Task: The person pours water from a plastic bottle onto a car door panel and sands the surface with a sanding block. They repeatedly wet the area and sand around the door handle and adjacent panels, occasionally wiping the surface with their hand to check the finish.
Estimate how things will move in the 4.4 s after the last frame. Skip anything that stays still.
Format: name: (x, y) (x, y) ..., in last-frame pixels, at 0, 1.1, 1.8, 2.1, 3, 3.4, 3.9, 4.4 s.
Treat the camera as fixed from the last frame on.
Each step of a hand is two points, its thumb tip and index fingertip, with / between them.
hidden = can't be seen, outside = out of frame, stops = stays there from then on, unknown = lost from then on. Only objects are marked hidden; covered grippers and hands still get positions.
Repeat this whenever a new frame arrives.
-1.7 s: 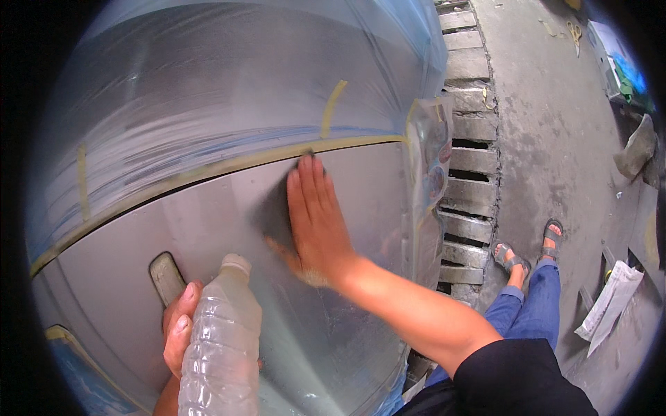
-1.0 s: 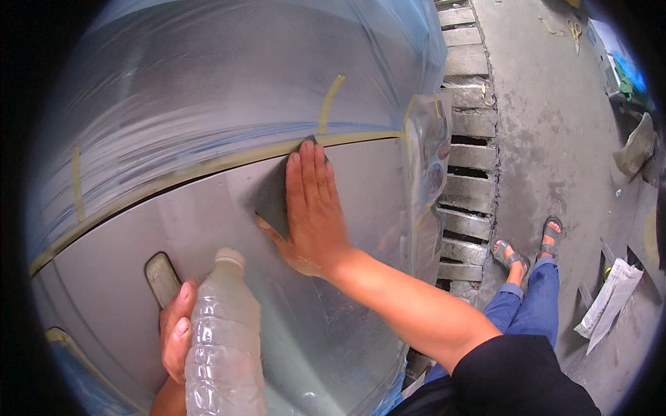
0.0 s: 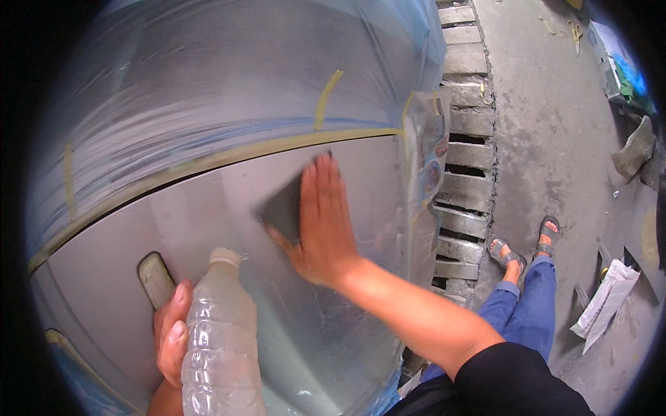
dark gray sandpaper pad: (287, 207) (274, 192) (281, 189) (287, 204) (293, 267) (293, 263) (273, 199) (290, 272)
left hand: (165, 320)/(188, 273) (195, 345)/(164, 290) (176, 330)/(176, 276) (174, 327)/(178, 275) (168, 320)/(179, 270) (178, 326)/(177, 276) (166, 323)/(176, 274) (165, 321)/(174, 272)
right hand: (278, 238)/(313, 177) (273, 227)/(298, 160) (273, 222)/(307, 157) (280, 234)/(311, 169) (294, 271)/(295, 214) (288, 275)/(294, 212) (276, 242)/(287, 170) (292, 273)/(288, 219)

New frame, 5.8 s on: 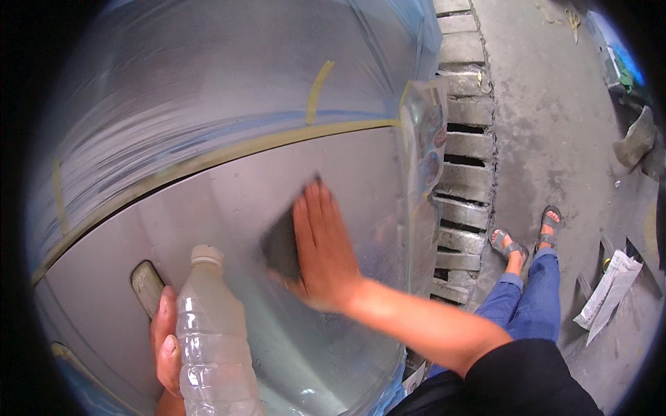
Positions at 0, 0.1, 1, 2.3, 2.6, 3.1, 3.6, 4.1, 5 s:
dark gray sandpaper pad: (285, 240) (291, 261) (274, 178) (273, 190) (270, 176) (283, 264) (267, 209) (280, 235) (270, 231)
left hand: (173, 343)/(165, 286) (174, 341)/(167, 283) (164, 327)/(168, 273) (168, 330)/(166, 273) (187, 350)/(145, 304) (180, 344)/(149, 279) (179, 349)/(146, 281) (176, 343)/(163, 274) (163, 333)/(171, 275)
right hand: (271, 262)/(303, 192) (277, 275)/(308, 209) (254, 218)/(302, 150) (274, 215)/(305, 145) (263, 221)/(299, 150) (283, 272)/(288, 211) (277, 245)/(289, 177) (281, 253)/(295, 184) (287, 249)/(286, 190)

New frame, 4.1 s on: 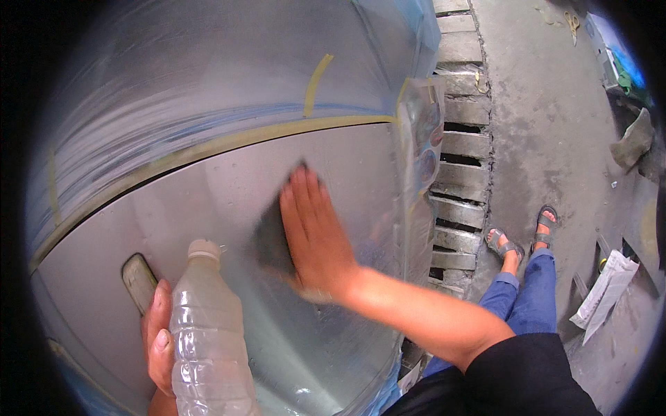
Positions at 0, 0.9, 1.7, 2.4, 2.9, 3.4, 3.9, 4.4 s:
dark gray sandpaper pad: (275, 236) (264, 232) (266, 190) (281, 179) (289, 251) (272, 200) (285, 262) (276, 252)
left hand: (171, 348)/(156, 277) (157, 339)/(164, 278) (157, 339)/(169, 278) (155, 335)/(170, 275) (155, 335)/(170, 277) (151, 336)/(165, 277) (160, 346)/(157, 282) (207, 370)/(163, 328)
right hand: (276, 254)/(290, 185) (282, 250)/(280, 191) (266, 227)/(291, 155) (268, 218)/(311, 149) (278, 264)/(306, 194) (274, 239)/(295, 167) (283, 268)/(280, 204) (284, 268)/(285, 205)

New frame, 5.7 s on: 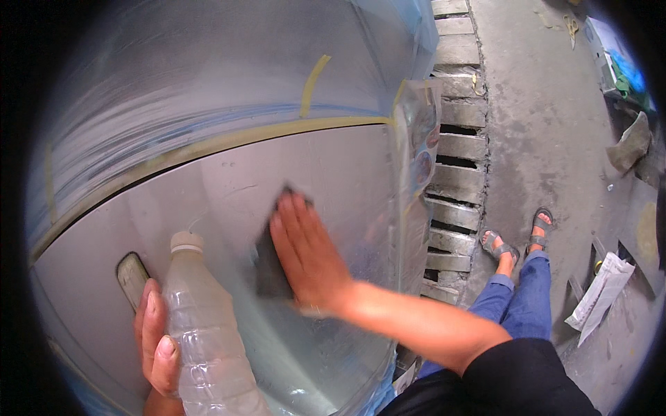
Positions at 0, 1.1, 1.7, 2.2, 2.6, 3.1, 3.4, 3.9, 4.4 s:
clear plastic water bottle: (206, 332) (206, 331) (202, 327) (205, 331) (205, 331) (199, 331) (200, 333) (221, 337) (320, 352)
dark gray sandpaper pad: (272, 260) (292, 262) (279, 184) (289, 256) (272, 260) (251, 194) (251, 190) (291, 191) (332, 291)
left hand: (196, 347)/(163, 321) (181, 344)/(143, 293) (188, 339)/(153, 290) (196, 344)/(158, 314) (200, 345)/(159, 308) (200, 346)/(159, 316) (195, 347)/(157, 304) (197, 327)/(181, 320) (272, 328)/(267, 305)
right hand: (272, 268)/(275, 204) (282, 269)/(297, 208) (270, 227)/(302, 160) (277, 272)/(295, 205) (278, 267)/(276, 209) (260, 248)/(274, 168) (265, 231)/(275, 159) (287, 231)/(310, 164) (307, 328)/(319, 272)

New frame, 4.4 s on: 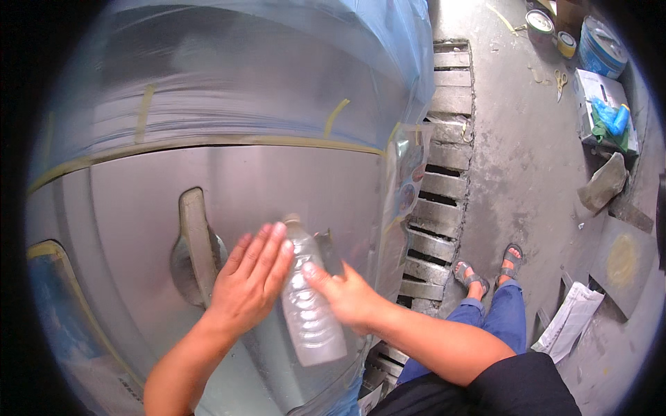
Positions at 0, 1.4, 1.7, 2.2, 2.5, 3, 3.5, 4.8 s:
clear plastic water bottle: (309, 296) (398, 297) (412, 301) (434, 317) (415, 333) (426, 253) (302, 285) (286, 243)
dark gray sandpaper pad: (327, 250) (413, 265) (425, 273) (437, 287) (404, 294) (387, 207) (267, 251) (236, 227)
left hand: (277, 271)/(284, 242) (360, 205)/(358, 170) (373, 244)/(373, 215) (392, 296)/(380, 269) (370, 308)/(345, 286) (365, 298)/(369, 294) (304, 361)/(317, 356) (290, 349)/(307, 356)
right hand: (307, 264)/(317, 241) (391, 282)/(396, 252) (408, 287)/(412, 262) (418, 307)/(427, 273) (392, 318)/(401, 293) (386, 242)/(383, 201) (277, 285)/(267, 252) (269, 239)/(260, 244)

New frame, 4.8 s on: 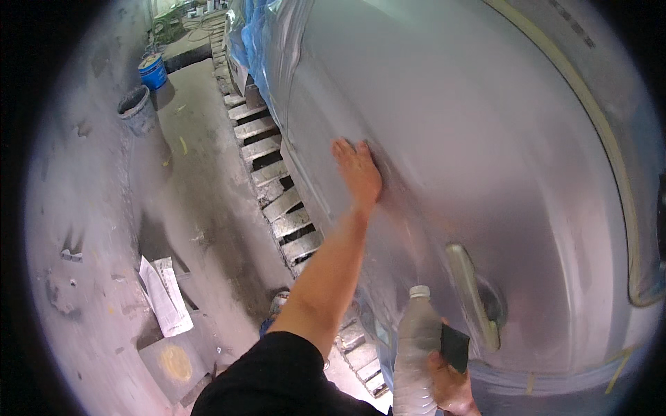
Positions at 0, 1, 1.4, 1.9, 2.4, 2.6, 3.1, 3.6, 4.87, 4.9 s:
clear plastic water bottle: (416, 357) (368, 261) (346, 231) (326, 202) (336, 219) (332, 223) (322, 230) (327, 234) (334, 221) (338, 220)
dark gray sandpaper pad: (454, 347) (414, 246) (386, 212) (365, 186) (376, 205) (372, 209) (358, 219) (361, 223) (372, 208) (376, 208)
left hand: (359, 143)/(336, 137) (322, 80)/(303, 77) (298, 123)/(289, 130) (310, 110)/(295, 109) (320, 114)/(302, 113) (307, 123)/(296, 130) (294, 124)/(290, 131) (302, 169)/(315, 173) (316, 122)/(298, 118) (317, 111)/(299, 109)
right hand: (427, 359)/(437, 328) (381, 256)/(393, 226) (359, 218)/(362, 214) (332, 197)/(346, 182) (343, 214)/(359, 201) (342, 216)/(358, 204) (332, 223)/(350, 211) (331, 223)/(359, 217) (343, 206)/(367, 204) (345, 207)/(369, 205)

